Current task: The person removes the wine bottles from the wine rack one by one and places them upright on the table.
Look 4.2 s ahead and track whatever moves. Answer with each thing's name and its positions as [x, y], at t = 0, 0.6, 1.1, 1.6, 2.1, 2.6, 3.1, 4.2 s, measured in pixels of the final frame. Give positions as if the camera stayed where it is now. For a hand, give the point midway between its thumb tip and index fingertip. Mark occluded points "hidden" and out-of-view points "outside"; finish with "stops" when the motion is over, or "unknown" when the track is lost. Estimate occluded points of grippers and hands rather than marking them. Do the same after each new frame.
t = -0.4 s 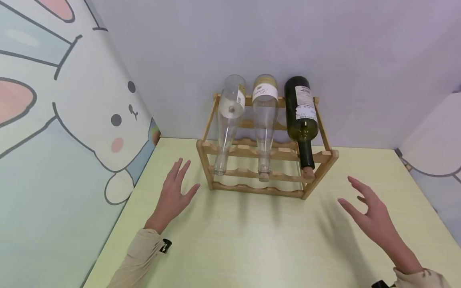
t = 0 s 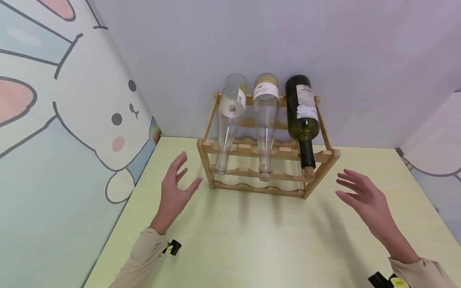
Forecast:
clear glass bottle without cork: [229, 119] [229, 119] [229, 119] [229, 119] [229, 119] [230, 118] [231, 116] [221, 113]
left hand: [192, 168] [196, 164] [203, 156] [215, 152] [224, 153] [226, 151] [224, 145] [210, 129]
right hand: [346, 184] [327, 173] [323, 171] stops

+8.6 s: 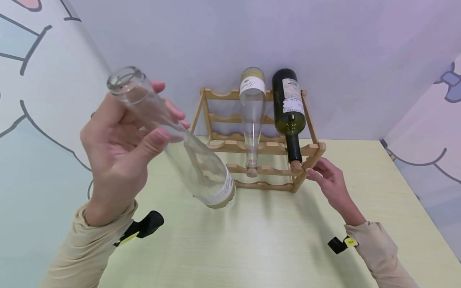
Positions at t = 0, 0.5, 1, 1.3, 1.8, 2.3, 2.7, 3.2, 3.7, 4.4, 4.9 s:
clear glass bottle without cork: hidden [205, 167] [216, 176] [224, 184] [233, 191] [239, 197] [244, 202] [249, 206] [252, 208] stops
right hand: [310, 165] [310, 165] [310, 165] [310, 165] [310, 165] [310, 164] [310, 164] [310, 165] [310, 164] [319, 176] [317, 189]

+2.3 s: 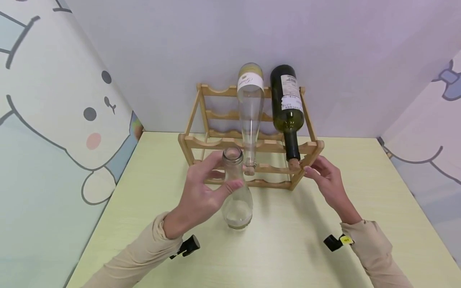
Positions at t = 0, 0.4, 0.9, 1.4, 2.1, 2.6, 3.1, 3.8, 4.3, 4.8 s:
clear glass bottle without cork: [236, 196] [242, 201] [247, 205] [249, 207] stops
left hand: [242, 170] [250, 176] [257, 185] [264, 188] [246, 185] [216, 169] [190, 153] [179, 143] [183, 140] [183, 141]
right hand: [308, 162] [308, 162] [308, 163] [308, 163] [317, 174] [315, 188] [305, 202] [278, 200] [256, 200] [247, 199]

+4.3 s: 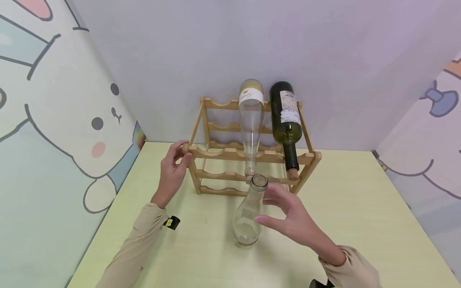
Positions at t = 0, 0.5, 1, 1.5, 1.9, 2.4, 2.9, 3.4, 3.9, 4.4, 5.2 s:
clear glass bottle without cork: [250, 214] [250, 214] [258, 216] [285, 221] [311, 222] [333, 214] [339, 200] [339, 187] [337, 177] [332, 164] [325, 152]
right hand: [258, 206] [249, 205] [259, 210] [292, 214] [324, 213] [348, 202] [355, 187] [355, 172] [353, 159] [344, 147] [333, 137]

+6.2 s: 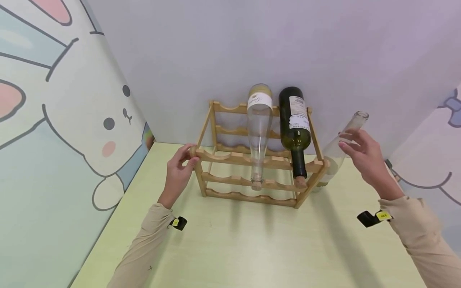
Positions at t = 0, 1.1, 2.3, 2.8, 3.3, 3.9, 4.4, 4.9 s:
left hand: [195, 152] [193, 154] [218, 161] [240, 165] [256, 164] [263, 163] [263, 159] [264, 152]
right hand: [344, 138] [353, 152] [318, 175] stops

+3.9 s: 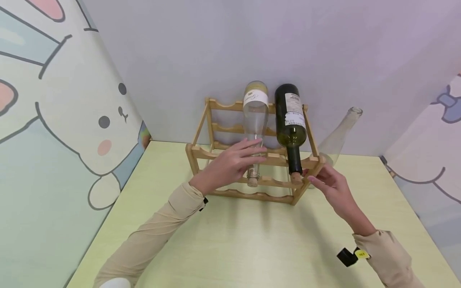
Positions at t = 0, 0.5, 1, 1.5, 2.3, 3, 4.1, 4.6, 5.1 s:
clear glass bottle with cork: [255, 128] [257, 127] [256, 127] [254, 128] [256, 142] [243, 150] hidden hidden [226, 171]
left hand: [259, 160] [259, 156] [259, 149] [255, 147] [259, 162] [245, 171] unknown

